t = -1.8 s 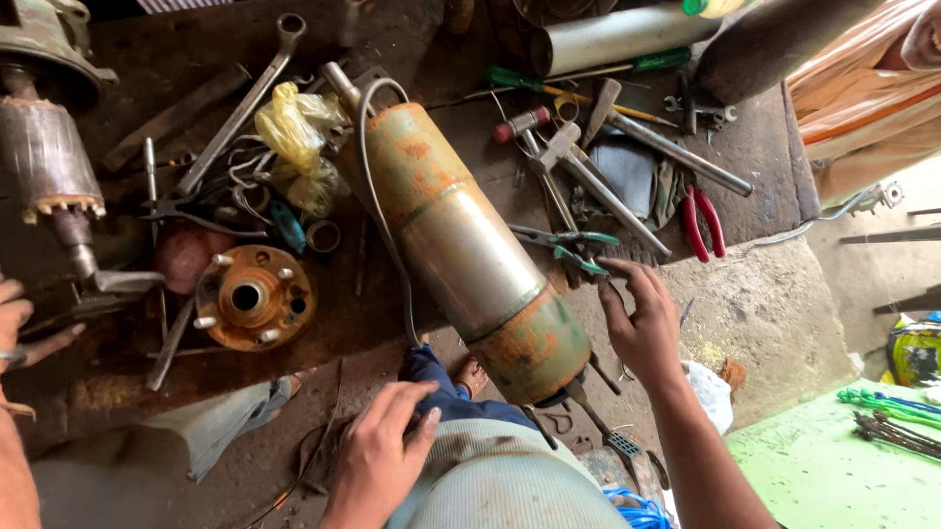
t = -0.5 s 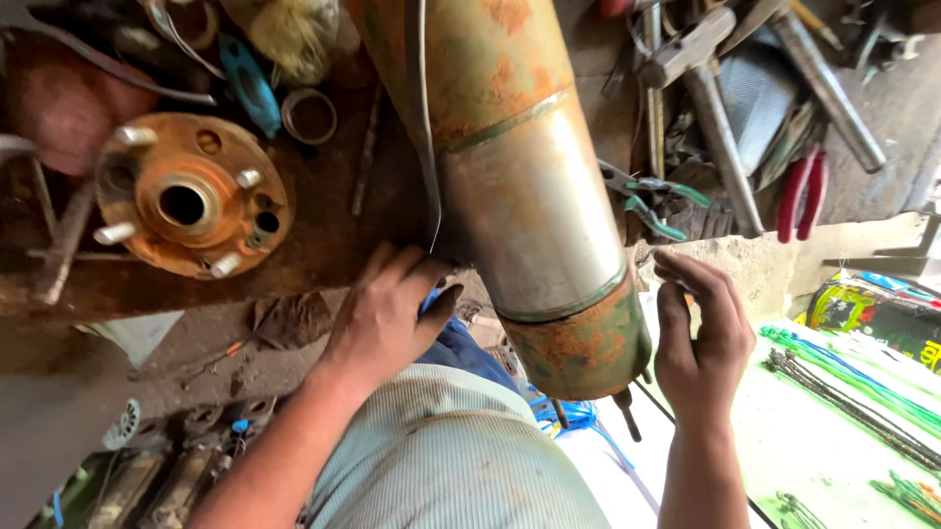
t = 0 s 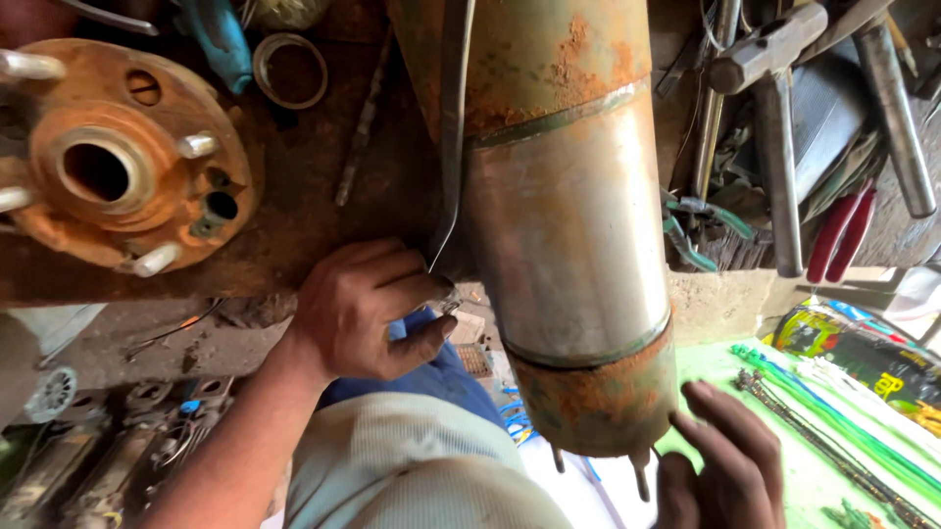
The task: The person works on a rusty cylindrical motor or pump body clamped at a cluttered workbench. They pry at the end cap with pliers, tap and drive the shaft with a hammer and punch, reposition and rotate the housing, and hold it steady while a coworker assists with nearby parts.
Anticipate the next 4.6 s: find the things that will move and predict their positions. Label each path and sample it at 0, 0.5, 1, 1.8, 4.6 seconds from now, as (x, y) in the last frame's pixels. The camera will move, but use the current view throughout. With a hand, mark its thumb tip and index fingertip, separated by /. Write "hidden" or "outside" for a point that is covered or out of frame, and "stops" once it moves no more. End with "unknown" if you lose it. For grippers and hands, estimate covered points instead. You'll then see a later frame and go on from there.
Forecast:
left hand: (445, 322)/(437, 296) (446, 323)/(439, 297) (440, 296)/(436, 283) (349, 431)/(326, 434) outside
right hand: (666, 441)/(687, 415) (721, 477)/(732, 440) (654, 478)/(675, 465) (671, 429)/(657, 394) unknown

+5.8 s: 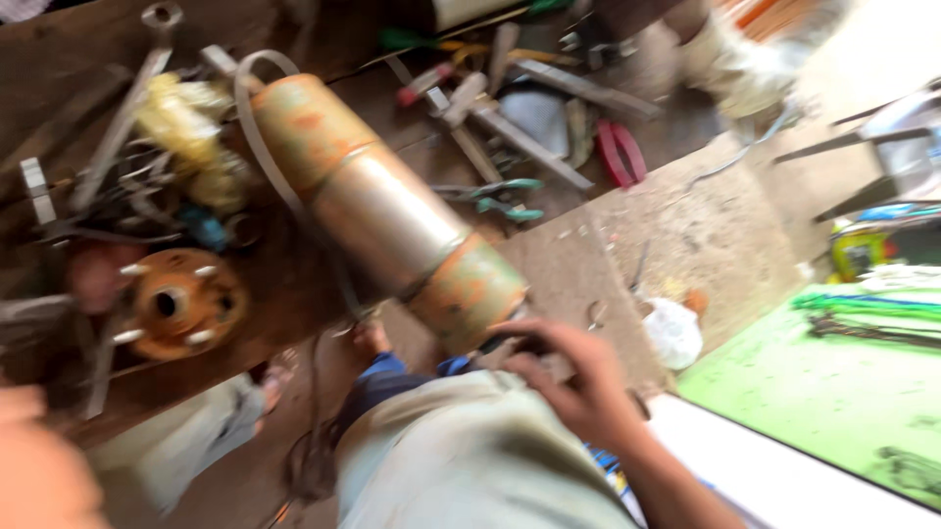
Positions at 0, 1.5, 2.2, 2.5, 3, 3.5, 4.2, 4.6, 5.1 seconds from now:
rusty cylindrical pump motor with cable: (379, 209) (421, 193) (421, 192) (422, 190) (425, 188) (427, 186) (403, 198) stops
thin flat metal blade: hidden (489, 252) (445, 288) (444, 285) (440, 272) (411, 300) (564, 200) (450, 274) (511, 225)
right hand: (518, 363)/(506, 326) (513, 220)/(502, 227) (496, 264)/(462, 266) (480, 265)/(451, 261) (480, 258)/(439, 261) (461, 306)/(405, 297) (594, 194)/(582, 184) (495, 252)/(466, 252) (537, 197)/(512, 204)

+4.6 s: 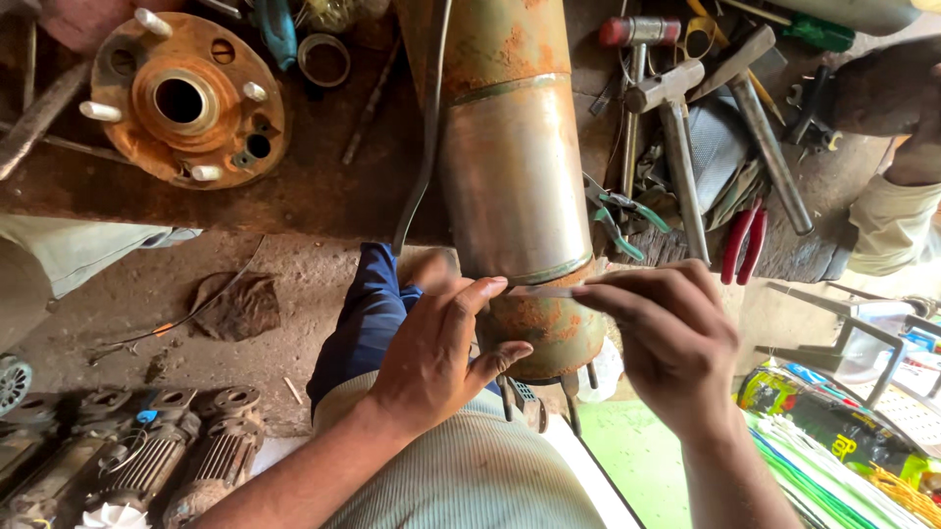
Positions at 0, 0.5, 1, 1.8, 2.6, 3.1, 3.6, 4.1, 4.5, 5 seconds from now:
rusty cylindrical pump motor with cable: (510, 147) (507, 145) (510, 151) (507, 147) (511, 145) (497, 141) (475, 149) (468, 157) (471, 158) (460, 172)
thin flat metal blade: (551, 292) (633, 268) (601, 277) (600, 273) (603, 260) (643, 262) (580, 261) (539, 294) (620, 245) (628, 313)
left hand: (527, 353)/(500, 277) (528, 352)/(503, 283) (521, 352)/(501, 280) (519, 352)/(498, 273) (528, 350)/(466, 255) (599, 392)/(605, 336) (545, 388)/(560, 359) (540, 392)/(553, 361) (541, 392)/(552, 367) (534, 370)/(545, 374)
right hand: (618, 302)/(595, 287) (683, 259)/(656, 250) (656, 270)/(641, 263) (662, 259)/(635, 252) (639, 251)/(626, 241) (663, 279)/(665, 257) (601, 264)/(597, 250) (570, 308)/(554, 275) (633, 262)/(622, 249) (643, 307)/(645, 307)

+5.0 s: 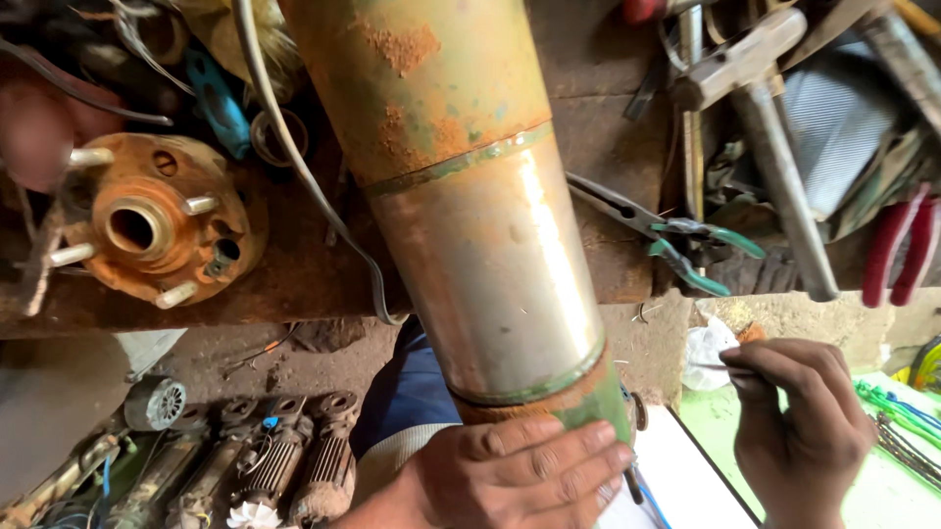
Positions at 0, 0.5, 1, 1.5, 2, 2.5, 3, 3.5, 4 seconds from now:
rusty cylindrical pump motor with cable: (470, 220) (469, 215) (491, 209) (587, 233) (517, 207) (537, 217) (549, 213) (485, 240) (518, 226)
thin flat metal blade: (720, 367) (579, 406) (734, 365) (716, 444) (612, 499) (530, 444) (525, 428) (522, 441) (601, 442)
left hand: (579, 476)/(597, 478) (554, 514)/(521, 452) (593, 473)/(578, 414) (528, 171)/(476, 99) (463, 37)/outside outside outside outside (543, 263)/(547, 114)
right hand: (743, 358)/(744, 361) (640, 410)/(622, 386) (747, 376)/(754, 366) (713, 459)/(719, 445) (610, 498)/(624, 506) (501, 470)/(520, 454) (524, 453)/(542, 447) (523, 473)/(530, 473) (601, 473)/(598, 436)

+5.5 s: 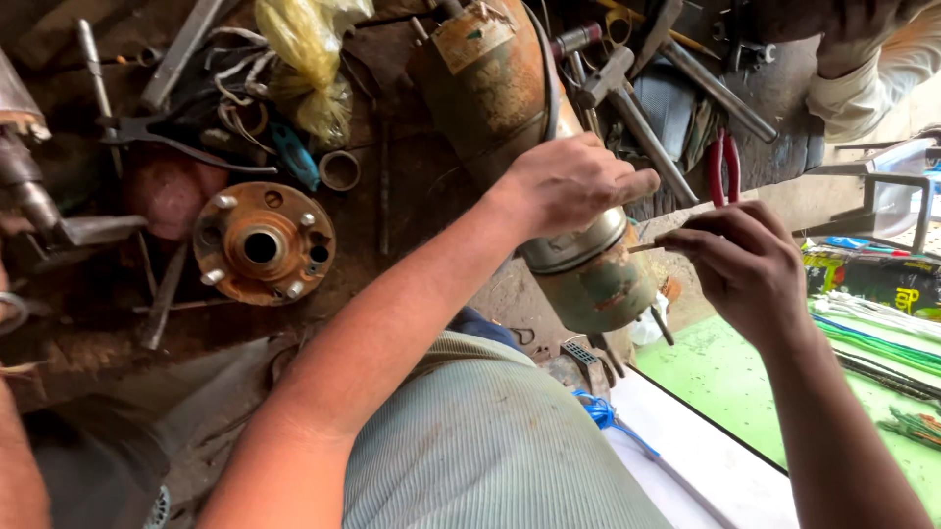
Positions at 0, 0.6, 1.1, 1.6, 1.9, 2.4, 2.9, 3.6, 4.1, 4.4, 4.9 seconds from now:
rusty cylindrical pump motor with cable: (537, 162) (537, 162) (534, 161) (542, 152) (546, 142) (559, 134) (558, 136) (555, 137) (543, 152) (533, 167) (510, 181)
thin flat metal blade: (650, 245) (611, 239) (595, 250) (597, 251) hidden hidden hidden hidden (650, 210) (703, 214) (650, 276)
left hand: (618, 178)/(639, 177) (623, 144)/(628, 143) (614, 137)/(626, 137) (642, 125)/(659, 116) (640, 112)/(678, 93) (655, 104)/(694, 82) (658, 99)/(692, 84) (656, 108)/(680, 101) (629, 128)/(659, 117) (615, 164)/(632, 145) (560, 220)/(578, 205)
right hand: (672, 253)/(650, 241) (633, 231)/(615, 230) (637, 229)/(612, 232) (625, 266)/(595, 254) (564, 282)/(550, 267) (583, 296)/(575, 278) (598, 272)/(569, 263) (559, 279)/(547, 262) (677, 197)/(653, 200) (707, 219)/(706, 213) (662, 277)/(664, 271)

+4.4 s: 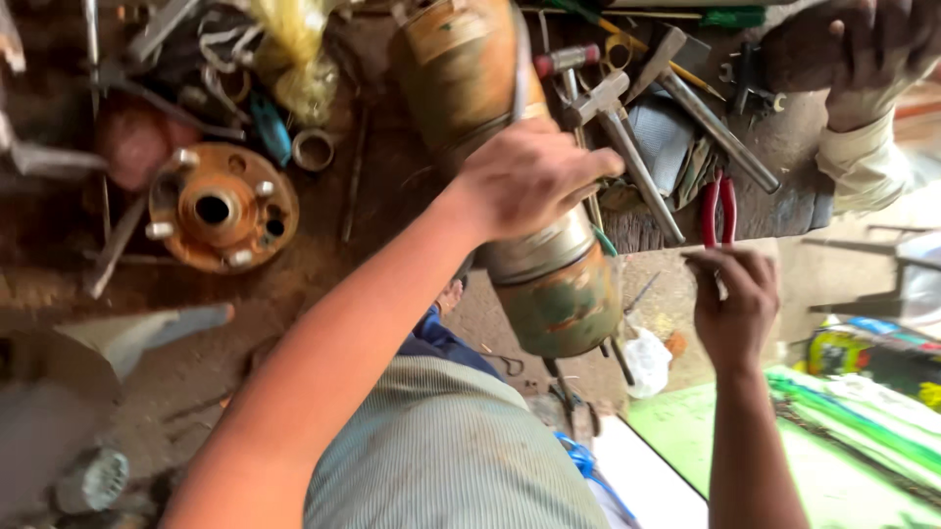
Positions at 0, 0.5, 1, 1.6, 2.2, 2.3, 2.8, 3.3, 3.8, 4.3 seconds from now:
rusty cylindrical pump motor with cable: (507, 176) (474, 183) (472, 180) (471, 180) (458, 197) (460, 200) (465, 212) (457, 212) (459, 218) (449, 218)
thin flat metal blade: (688, 256) (626, 314) (604, 331) (596, 281) (615, 173) (620, 141) hidden hidden hidden hidden
left hand: (591, 185)/(609, 167) (521, 231)/(540, 217) (545, 236)/(564, 216) (512, 245)/(523, 230) (483, 244)/(492, 234) (488, 238)/(499, 226) (489, 222)/(503, 214) (491, 237)/(505, 217) (488, 275)/(488, 244) (484, 281)/(491, 254)
right hand: (692, 262)/(690, 255) (639, 317)/(641, 311) (624, 325)/(622, 310) (607, 277)/(600, 264) (625, 184)/(623, 166) (638, 170)/(642, 147) (558, 363)/(591, 328) (554, 348)/(584, 319) (532, 370)/(534, 339) (529, 378)/(530, 342)

